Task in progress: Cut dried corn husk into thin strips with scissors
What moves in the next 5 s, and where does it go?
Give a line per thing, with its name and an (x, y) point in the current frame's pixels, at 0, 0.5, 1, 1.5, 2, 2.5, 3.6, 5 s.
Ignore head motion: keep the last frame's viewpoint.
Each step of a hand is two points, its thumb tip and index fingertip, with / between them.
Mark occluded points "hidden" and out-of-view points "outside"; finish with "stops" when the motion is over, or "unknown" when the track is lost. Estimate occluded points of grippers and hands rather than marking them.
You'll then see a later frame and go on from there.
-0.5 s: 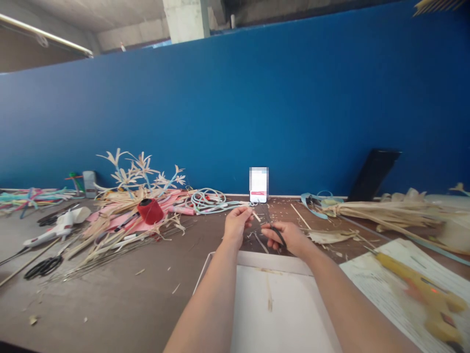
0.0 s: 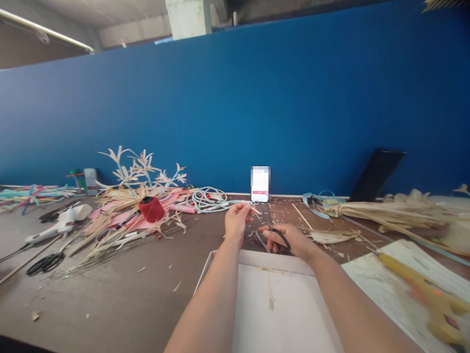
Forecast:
black-handled scissors: (276, 232) (276, 233) (277, 232) (277, 232) (277, 233) (277, 232) (276, 227) (280, 223)
left hand: (250, 204)/(249, 206) (250, 203)/(248, 206) (250, 204)/(249, 206) (248, 203)/(248, 205) (248, 203)/(247, 205) (247, 203)/(247, 205) (254, 205)/(250, 205) (262, 211)/(260, 213)
right hand: (265, 233)/(260, 231) (265, 232)/(260, 231) (265, 232)/(260, 231) (265, 232)/(260, 231) (264, 232)/(260, 232) (263, 232)/(260, 232) (264, 226)/(262, 226) (269, 219)/(267, 218)

